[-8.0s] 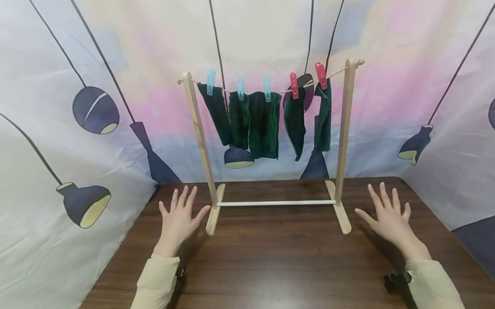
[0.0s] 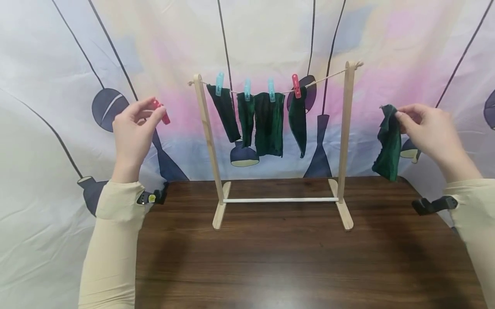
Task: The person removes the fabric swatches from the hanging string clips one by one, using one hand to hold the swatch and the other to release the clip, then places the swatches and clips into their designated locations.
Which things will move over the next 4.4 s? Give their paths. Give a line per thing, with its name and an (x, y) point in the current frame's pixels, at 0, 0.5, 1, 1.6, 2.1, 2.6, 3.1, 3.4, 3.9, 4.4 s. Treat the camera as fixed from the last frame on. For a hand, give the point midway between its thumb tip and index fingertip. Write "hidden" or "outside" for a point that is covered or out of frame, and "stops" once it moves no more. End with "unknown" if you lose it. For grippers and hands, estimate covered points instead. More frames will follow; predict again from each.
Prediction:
red clothespin: (162, 114) (165, 146) (176, 170) (184, 187) (193, 200) (199, 210) (204, 215) (204, 217) stops
dark green fabric swatch: (388, 143) (380, 170) (381, 187) (373, 206) (365, 208) (361, 208) (360, 209) (358, 210) stops
left hand: (153, 101) (156, 137) (168, 163) (180, 186) (187, 197) (193, 204) (199, 209) (200, 210) stops
right hand: (391, 111) (383, 142) (386, 162) (377, 181) (368, 183) (361, 186) (357, 188) (354, 190) (350, 192) (344, 194)

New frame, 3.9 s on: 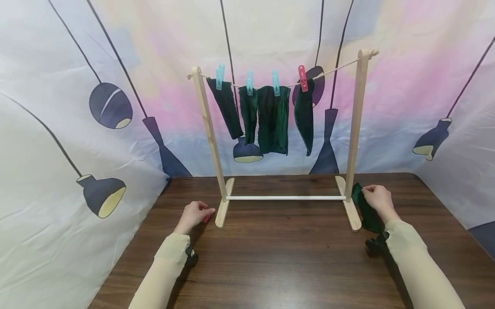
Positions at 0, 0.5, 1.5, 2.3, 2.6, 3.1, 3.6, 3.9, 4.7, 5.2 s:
left hand: (204, 210) (205, 210) (205, 211) (196, 208) (191, 198) (179, 173) (173, 162) (196, 157) (258, 109) (288, 71)
right hand: (359, 190) (352, 192) (351, 194) (356, 188) (362, 175) (378, 149) (390, 152) (373, 152) (331, 117) (319, 89)

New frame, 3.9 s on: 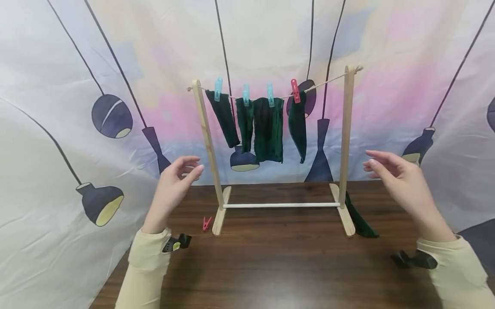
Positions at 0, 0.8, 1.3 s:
left hand: (195, 163) (254, 118) (281, 83)
right hand: (362, 158) (322, 125) (310, 100)

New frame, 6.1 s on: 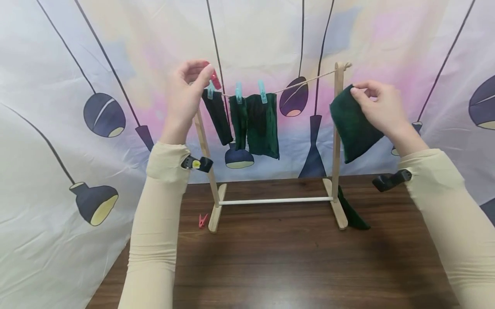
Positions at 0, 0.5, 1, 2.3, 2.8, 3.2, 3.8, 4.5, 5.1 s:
red clothespin: (214, 79) (178, 93) (160, 117) (169, 173) (177, 191) (179, 202) (182, 213) (183, 218) (185, 220)
dark green fabric swatch: (354, 124) (375, 120) (393, 132) (390, 178) (385, 191) (385, 197) (378, 202) (374, 206) (373, 208)
left hand: (205, 64) (167, 80) (149, 106) (162, 164) (170, 183) (175, 195) (176, 207) (178, 212) (180, 215)
right hand: (346, 86) (376, 82) (391, 93) (380, 151) (374, 165) (373, 170) (367, 178) (366, 187) (366, 194)

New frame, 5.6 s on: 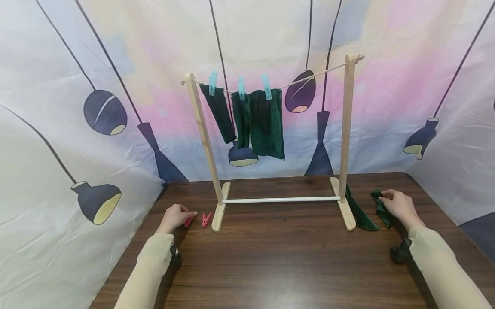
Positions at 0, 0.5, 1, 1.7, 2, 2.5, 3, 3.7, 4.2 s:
left hand: (185, 216) (186, 216) (187, 214) (178, 205) (174, 195) (177, 182) (196, 165) (215, 132) (239, 107)
right hand: (378, 197) (378, 197) (379, 197) (385, 185) (390, 172) (393, 154) (372, 145) (338, 128) (308, 120)

